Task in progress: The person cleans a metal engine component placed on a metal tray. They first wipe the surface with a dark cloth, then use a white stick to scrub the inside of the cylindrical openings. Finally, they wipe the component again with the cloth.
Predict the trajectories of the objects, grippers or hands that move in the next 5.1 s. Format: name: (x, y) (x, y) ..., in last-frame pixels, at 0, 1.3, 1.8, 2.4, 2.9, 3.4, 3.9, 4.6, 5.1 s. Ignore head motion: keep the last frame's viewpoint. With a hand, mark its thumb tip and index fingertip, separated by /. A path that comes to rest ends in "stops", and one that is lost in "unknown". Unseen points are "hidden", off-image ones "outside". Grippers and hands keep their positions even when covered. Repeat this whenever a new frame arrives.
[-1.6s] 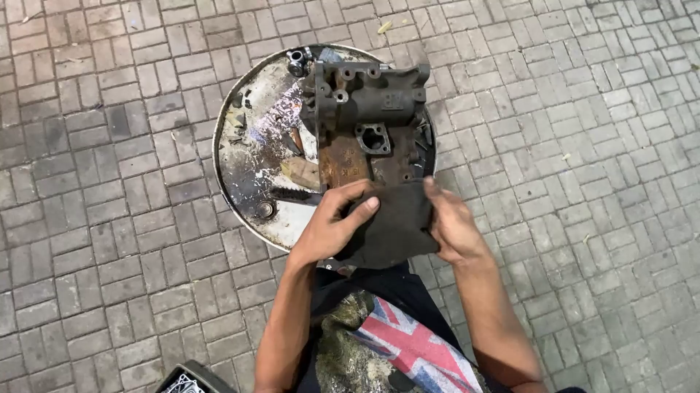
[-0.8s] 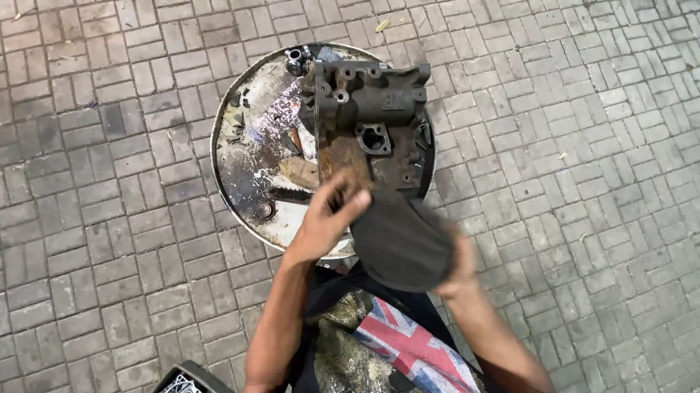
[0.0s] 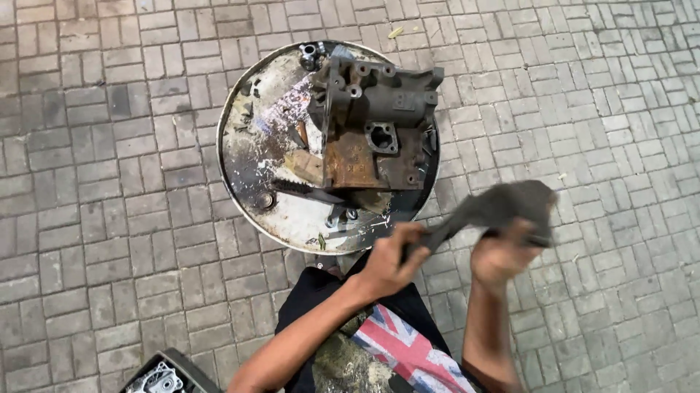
dark cloth: (501, 211) (404, 192) (396, 197) (400, 191) (401, 194) (394, 200) (391, 201) (399, 197) (398, 198)
rusty metal engine component: (377, 122) (366, 119) (361, 120) (364, 120) (364, 123) (366, 120) stops
left hand: (426, 251)/(421, 233) (355, 161)/(322, 133) stops
right hand: (532, 219)/(528, 176) (368, 127)/(368, 123) (357, 124)/(354, 127) (379, 117)/(382, 114) (376, 126)/(379, 122) (369, 123)/(371, 136) (361, 128)/(366, 117) (376, 118)/(375, 116) (368, 91)/(368, 106)

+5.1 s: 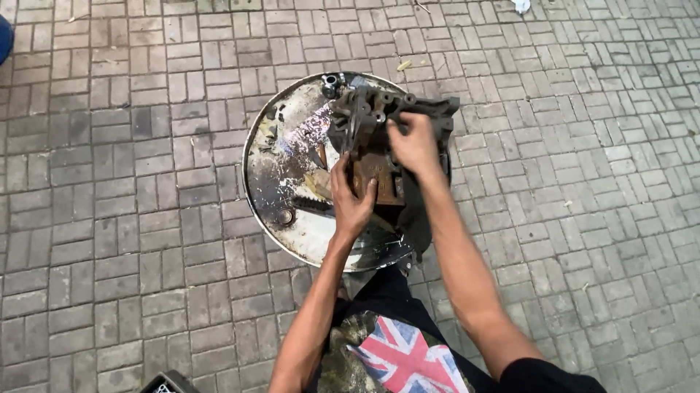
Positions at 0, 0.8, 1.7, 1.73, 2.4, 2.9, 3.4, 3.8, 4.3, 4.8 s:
dark cloth: (416, 215) (422, 220) (420, 211) (417, 214) (395, 258) (493, 243) (353, 238) (379, 235) (375, 234) (376, 241)
left hand: (373, 181)/(348, 153) (373, 179)/(348, 152) (370, 180)/(348, 154) (371, 181)/(348, 154) (388, 254)/(387, 228) (391, 292)/(400, 272) (337, 260)/(324, 228) (394, 270)/(392, 243) (395, 263)/(390, 240) (394, 248)/(389, 248)
right hand: (389, 117)/(389, 130) (404, 149)/(402, 142) (395, 190)/(387, 187) (403, 189)/(396, 196) (407, 246)/(395, 260) (561, 260)/(501, 239) (395, 260)/(392, 245) (441, 203)/(440, 198) (422, 188)/(424, 185) (505, 168)/(506, 174)

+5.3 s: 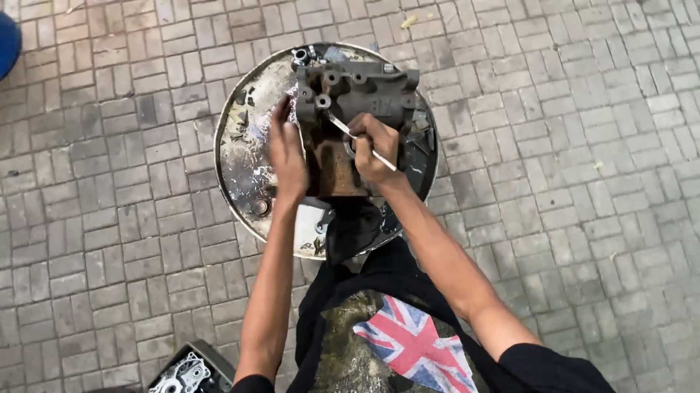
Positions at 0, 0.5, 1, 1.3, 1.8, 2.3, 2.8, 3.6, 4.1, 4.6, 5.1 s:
white stick: (362, 142) (350, 150) (350, 156) (353, 155) (351, 147) (340, 141) (354, 159) (349, 154) (348, 148) (344, 155) (342, 151)
left hand: (286, 122)/(283, 98) (303, 129)/(296, 106) (302, 127)/(302, 103) (301, 126)/(302, 103) (302, 128)/(304, 107) (302, 125)/(301, 103) (299, 128)/(303, 107) (302, 126)/(306, 107) (302, 126)/(304, 108) stops
right hand: (364, 128)/(350, 138) (346, 134)/(339, 147) (347, 139)/(338, 151) (349, 140)/(346, 147) (347, 132)/(341, 144) (333, 124)/(326, 134) (353, 157)/(345, 148) (350, 163)/(341, 141) (353, 154)/(343, 136) (351, 164)/(338, 144) (350, 161)/(339, 140)

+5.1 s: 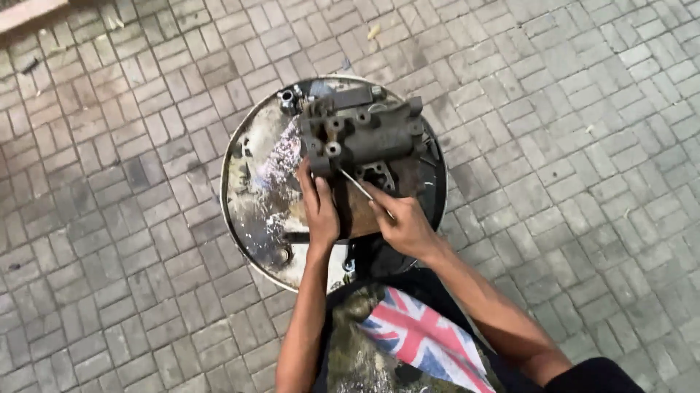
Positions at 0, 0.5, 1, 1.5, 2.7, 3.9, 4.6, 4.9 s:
white stick: (364, 192) (370, 194) (368, 188) (376, 195) (376, 193) (378, 182) stops
right hand: (374, 201)/(358, 182) (378, 200)/(361, 182) (372, 193)/(357, 171) (365, 200)/(362, 203) (370, 180)/(365, 193) (372, 168)/(367, 182) (372, 171)/(368, 184) (378, 169)/(371, 184)

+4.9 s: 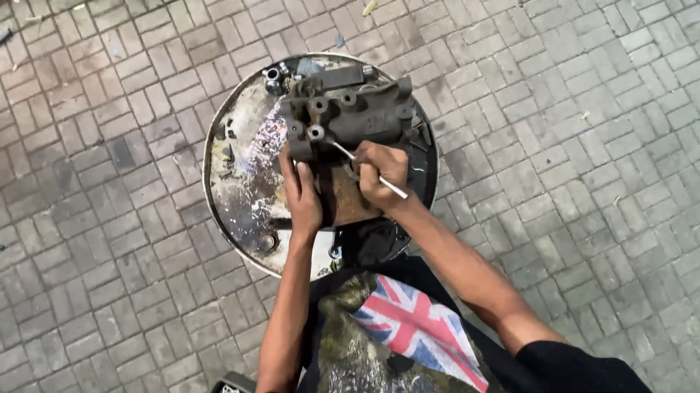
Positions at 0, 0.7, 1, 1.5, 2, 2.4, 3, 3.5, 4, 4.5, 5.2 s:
white stick: (369, 170) (366, 181) (364, 180) (366, 177) (367, 175) (355, 174) (351, 179) (360, 184) (361, 184) (368, 183) (361, 191)
right hand: (363, 156)/(356, 171) (354, 169)/(355, 179) (353, 165)/(352, 175) (359, 162)/(362, 178) (358, 159)/(358, 175) (346, 166)/(344, 157) (338, 174)/(336, 165) (341, 171)/(343, 169) (342, 170)/(341, 170) (345, 168)/(350, 171) (335, 178)/(341, 177)

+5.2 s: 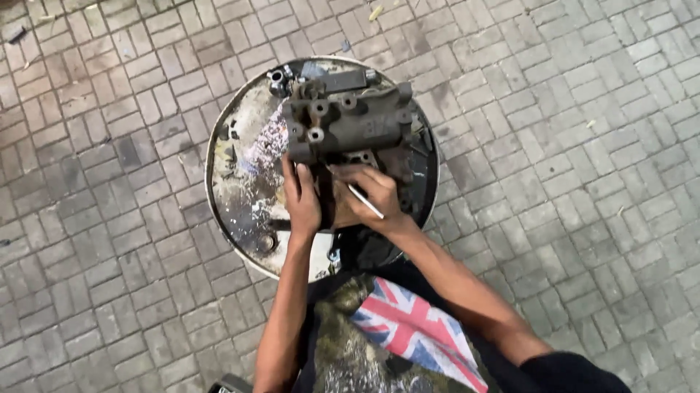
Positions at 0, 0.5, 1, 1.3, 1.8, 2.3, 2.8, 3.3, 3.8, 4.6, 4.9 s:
white stick: (357, 193) (356, 192) (361, 188) (359, 181) (360, 182) (362, 187) (363, 178) (363, 182) (363, 184) (361, 177) (359, 179)
right hand: (332, 179)/(338, 179) (333, 178)/(333, 178) (334, 173)/(336, 172) (329, 163)/(328, 164) (334, 165)/(334, 166) (336, 173)/(338, 174) (336, 162)/(334, 160) (337, 164)/(336, 162) (335, 166)/(335, 165) (331, 162)/(332, 159) (330, 164)/(329, 162)

